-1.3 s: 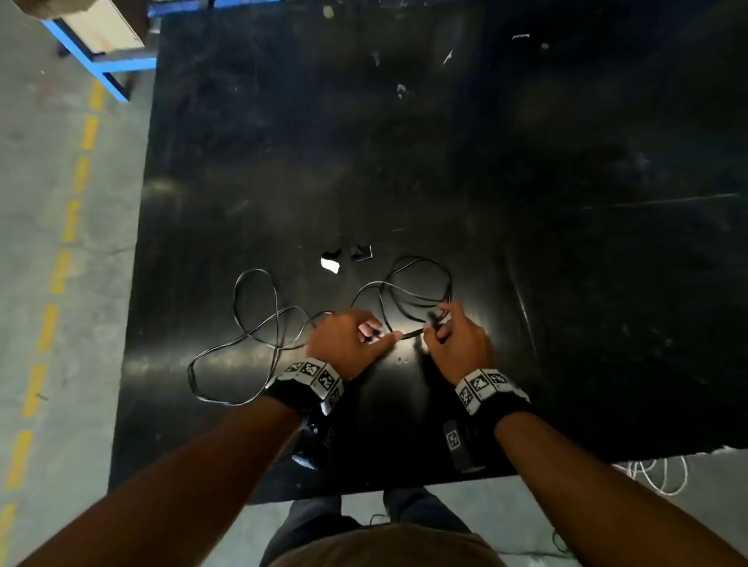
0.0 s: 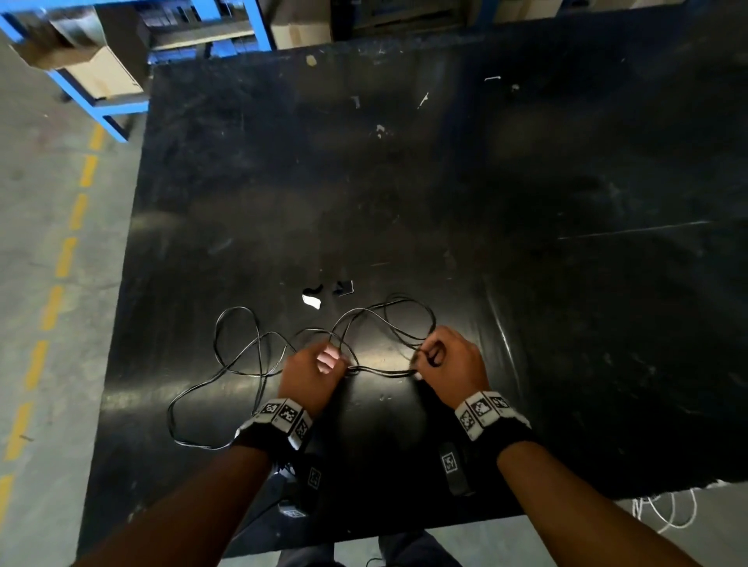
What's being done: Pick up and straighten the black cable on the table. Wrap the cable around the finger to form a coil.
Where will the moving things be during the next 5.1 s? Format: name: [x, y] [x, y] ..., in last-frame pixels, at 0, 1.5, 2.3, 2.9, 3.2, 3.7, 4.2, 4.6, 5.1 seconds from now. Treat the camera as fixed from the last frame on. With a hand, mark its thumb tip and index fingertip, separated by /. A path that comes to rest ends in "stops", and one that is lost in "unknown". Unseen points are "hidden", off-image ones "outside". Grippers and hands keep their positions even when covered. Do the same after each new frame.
black cable: [333, 336] [318, 347] [321, 407] [279, 413] [267, 440] [280, 442] [191, 518] outside outside
left hand: [344, 360]/[342, 363] [384, 358]/[415, 370] [321, 335]/[317, 256] [171, 285]/[339, 276] [280, 303]/[369, 305] outside outside [199, 289]/[237, 378] unknown
right hand: [420, 358]/[425, 357] [423, 394]/[430, 379] [373, 292]/[358, 289] [380, 237]/[362, 224] [358, 268]/[332, 262] [337, 312]/[312, 298] [381, 361]/[357, 354] unknown

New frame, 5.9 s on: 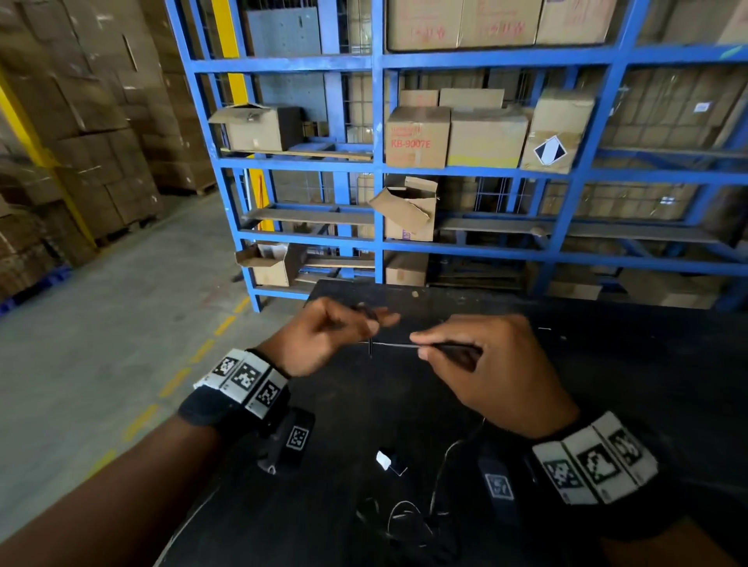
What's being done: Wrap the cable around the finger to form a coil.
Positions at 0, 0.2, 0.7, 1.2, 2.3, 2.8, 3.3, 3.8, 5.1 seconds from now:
black cable: [395, 345] [398, 348] [357, 308] [322, 252] [321, 234] [280, 207] [308, 257] [362, 354] [349, 365]
left hand: [371, 325]/[387, 341] [390, 355]/[351, 387] [338, 263]/[389, 254] [316, 221]/[337, 209] [284, 198]/[324, 176] [243, 179]/[275, 157] [288, 222]/[318, 209] [357, 328]/[384, 334] [367, 335]/[347, 374]
right hand: [424, 349]/[414, 333] [426, 312]/[421, 298] [396, 334]/[393, 332] [392, 366]/[386, 342] [380, 360]/[365, 353] [378, 369]/[365, 366] [373, 371]/[363, 368] [391, 298]/[387, 289] [402, 303]/[396, 295]

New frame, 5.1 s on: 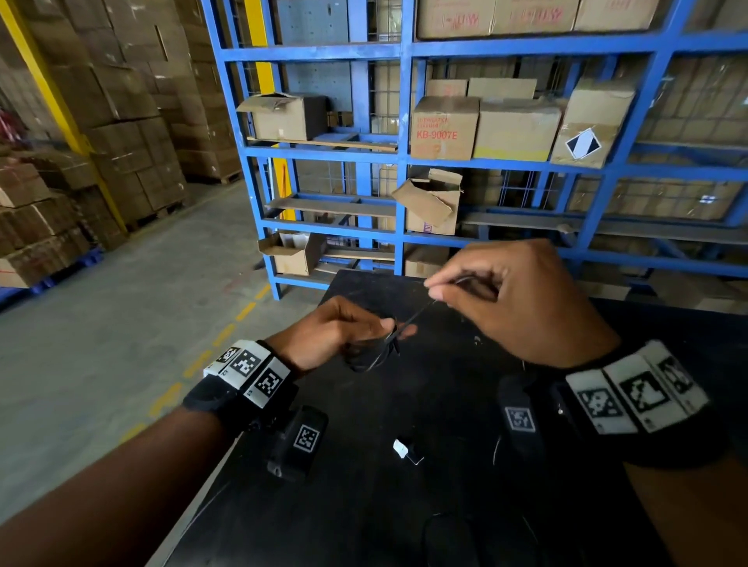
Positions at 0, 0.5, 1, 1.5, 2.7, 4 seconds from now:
black cable: [380, 350] [384, 325] [362, 284] [386, 342] [369, 300] [358, 288]
left hand: [397, 321]/[377, 358] [376, 286]/[420, 288] [342, 249]/[373, 242] [402, 310]/[375, 348] [362, 272]/[385, 278] [344, 261]/[371, 258]
right hand: [435, 290]/[430, 282] [405, 318]/[400, 316] [391, 372]/[374, 363] [412, 323]/[412, 319] [416, 357]/[402, 347] [390, 377]/[383, 377]

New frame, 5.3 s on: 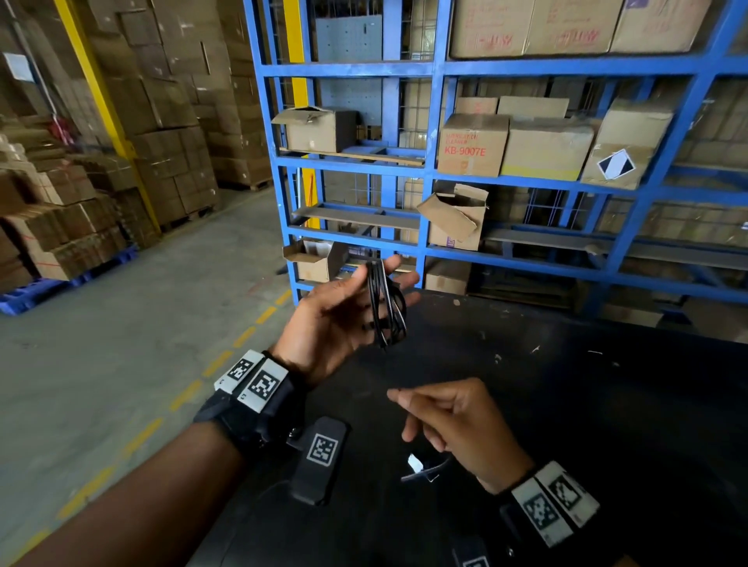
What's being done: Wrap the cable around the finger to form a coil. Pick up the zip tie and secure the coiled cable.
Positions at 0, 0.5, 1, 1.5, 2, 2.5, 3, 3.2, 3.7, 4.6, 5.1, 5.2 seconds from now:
black cable: [387, 304] [396, 376] [386, 371] [382, 345] [404, 357] [427, 360] [425, 406] [423, 413] [408, 470] [371, 512] [379, 510] [381, 512]
short black tie strip: [430, 474] [430, 474] [430, 474] [430, 474] [430, 474] [430, 474] [430, 474] [430, 474] [432, 469] [435, 463] [445, 477] [446, 475]
left hand: [366, 274]/[403, 267] [409, 348]/[385, 389] [377, 329]/[420, 338] [363, 306]/[405, 305] [393, 324]/[430, 325] [398, 354]/[416, 383] [428, 366]/[424, 359] [425, 374]/[424, 374] [416, 435]/[414, 437] [375, 483]/[368, 483] [381, 479]/[374, 480] [384, 481]/[379, 482]
right hand: [404, 396]/[392, 400] [424, 365]/[421, 357] [415, 347]/[413, 338] [404, 389]/[395, 381] [412, 373]/[398, 367] [455, 344]/[455, 317] [444, 371]/[429, 347] [442, 382]/[436, 357] [423, 450]/[427, 433] [441, 475]/[433, 453] [451, 483]/[449, 477] [450, 481]/[448, 472]

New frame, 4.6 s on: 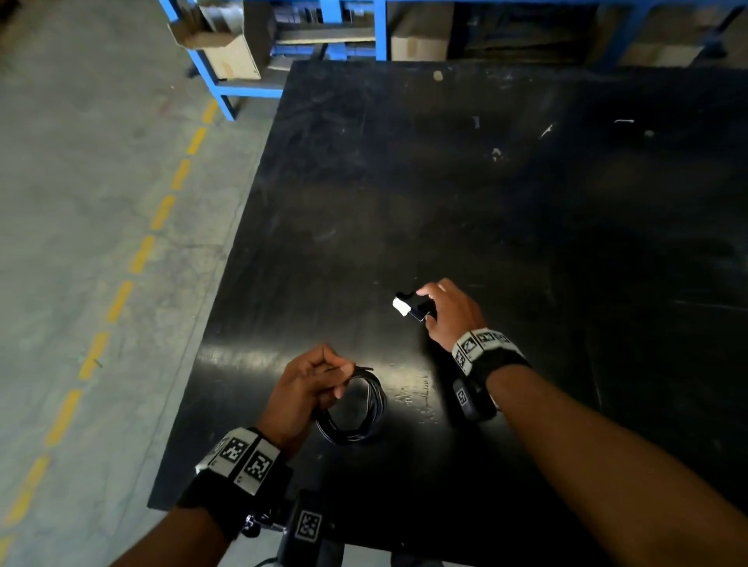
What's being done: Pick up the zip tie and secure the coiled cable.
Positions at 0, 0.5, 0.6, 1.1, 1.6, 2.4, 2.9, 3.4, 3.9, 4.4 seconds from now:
black cable: [351, 406] [360, 404] [364, 406] [365, 400] [370, 370] [381, 382] [401, 396] [400, 400] [400, 406] [400, 422]
short black tie strip: [424, 310] [437, 322] [438, 321] [439, 334] [426, 386] [399, 374] [416, 370] [414, 363] [412, 392] [418, 388]
left hand: [352, 369]/[341, 375] [358, 366]/[349, 370] [363, 369]/[355, 373] [359, 363]/[354, 368] [347, 330]/[358, 335] [362, 324]/[369, 335] [389, 339]/[389, 339] [387, 337]/[398, 367] [393, 369]/[393, 386] [399, 370]/[398, 395]
right hand: [432, 320]/[421, 297] [444, 325]/[442, 320] [443, 323]/[440, 316] [436, 340]/[431, 336] [423, 393]/[433, 376] [399, 373]/[398, 378] [415, 358]/[427, 372] [424, 366]/[424, 367] [417, 380]/[420, 374] [421, 376]/[436, 337]

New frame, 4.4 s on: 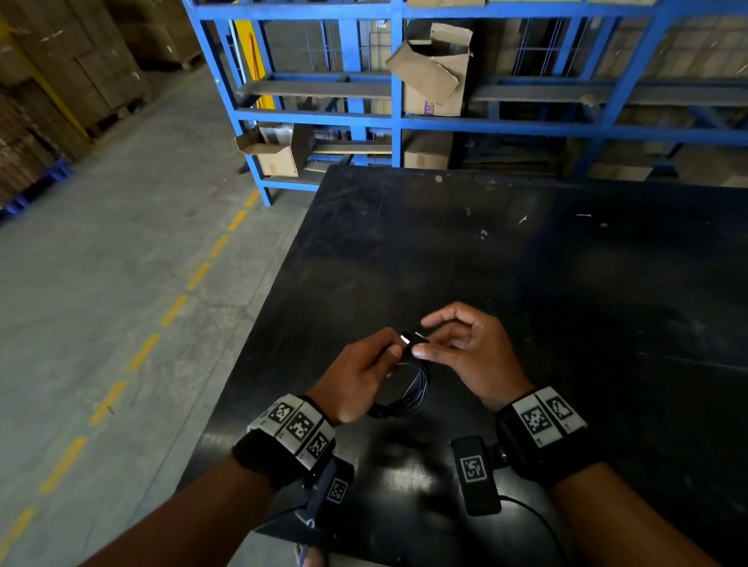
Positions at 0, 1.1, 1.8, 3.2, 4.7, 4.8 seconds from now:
black cable: [400, 383] [392, 362] [348, 388] [367, 337] [392, 360] [395, 361]
short black tie strip: [411, 341] [406, 339] [334, 422] hidden hidden hidden
glossy black tie strip with white-looking end: hidden hidden [409, 339] [380, 326] [405, 322] [408, 323]
left hand: [400, 345]/[399, 363] [377, 337]/[378, 329] [347, 365]/[346, 369] [363, 318]/[365, 320] [381, 336]/[394, 327] [386, 336]/[398, 329]
right hand: [415, 351]/[425, 326] [411, 352]/[413, 348] [426, 334]/[415, 330] [379, 332]/[382, 328] [414, 346]/[415, 340] [419, 342]/[423, 339]

